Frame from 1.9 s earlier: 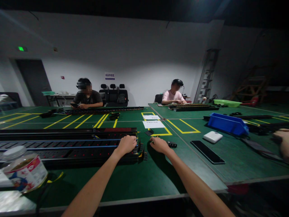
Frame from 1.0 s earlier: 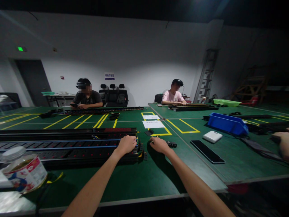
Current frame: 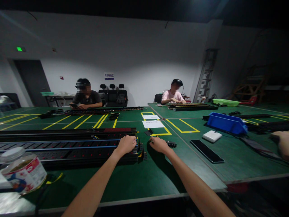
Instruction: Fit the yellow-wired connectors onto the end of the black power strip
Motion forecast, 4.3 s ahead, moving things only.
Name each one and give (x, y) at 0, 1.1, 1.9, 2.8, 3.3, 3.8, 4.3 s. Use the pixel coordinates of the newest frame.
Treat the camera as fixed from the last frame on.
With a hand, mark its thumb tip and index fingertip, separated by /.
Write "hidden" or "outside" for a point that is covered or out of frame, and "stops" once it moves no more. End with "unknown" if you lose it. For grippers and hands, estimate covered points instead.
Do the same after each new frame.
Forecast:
left hand: (134, 141)/(134, 144) (139, 138)/(136, 140) (133, 133)/(132, 133) (134, 135)/(134, 135) (135, 136)/(135, 137) (135, 137)/(137, 136) (135, 136)/(137, 135)
right hand: (152, 143)/(151, 142) (143, 137)/(145, 136) (144, 133)/(144, 135) (139, 129)/(137, 135) (140, 131)/(138, 137) (140, 133)/(139, 139) (141, 131)/(140, 137)

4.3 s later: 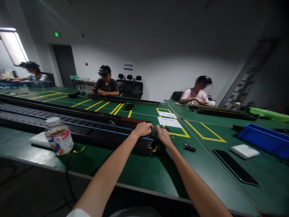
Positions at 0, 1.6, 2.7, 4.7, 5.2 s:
black terminal block: (190, 148) (190, 148) (178, 141) (156, 132) (155, 130)
left hand: (150, 129)/(152, 128) (150, 128)/(153, 128) (150, 128)/(153, 128) (149, 127)/(151, 126) (148, 123)/(151, 123)

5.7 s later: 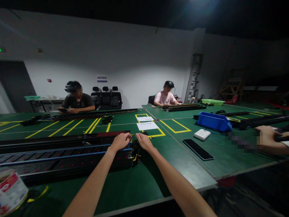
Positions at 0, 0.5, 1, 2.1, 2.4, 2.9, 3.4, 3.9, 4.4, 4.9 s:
small black plastic cover: (142, 135) (142, 135) (142, 135) (141, 138) (141, 139) (141, 137) (139, 137) (133, 139) stops
right hand: (137, 134)/(136, 139) (155, 134)/(152, 132) (150, 137)/(148, 133) (142, 138)/(141, 139) (141, 140)/(141, 140) (140, 141)/(142, 133) (140, 140)/(139, 135) (137, 142)/(131, 138) stops

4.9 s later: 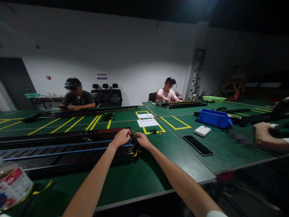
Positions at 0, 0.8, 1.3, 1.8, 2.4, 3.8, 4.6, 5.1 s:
left hand: (128, 136)/(131, 135) (127, 136)/(127, 139) stops
right hand: (137, 139)/(132, 135) (139, 134)/(138, 133) (144, 131)/(142, 129) (162, 131)/(165, 129) (159, 132)/(159, 131) (139, 132)/(139, 131) (136, 133)/(134, 132) (137, 132)/(136, 131)

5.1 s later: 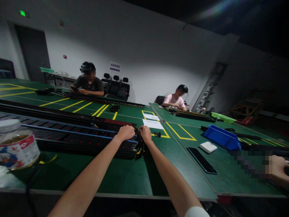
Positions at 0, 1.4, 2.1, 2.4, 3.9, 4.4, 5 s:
black connector with yellow wire: (158, 134) (159, 133) (157, 131) (146, 128) (139, 130) stops
right hand: (141, 129)/(140, 128) (158, 133)/(160, 129) (156, 133)/(157, 134) (147, 130)/(147, 133) (139, 131)/(141, 133) (151, 140)/(150, 138) (151, 140)/(150, 138)

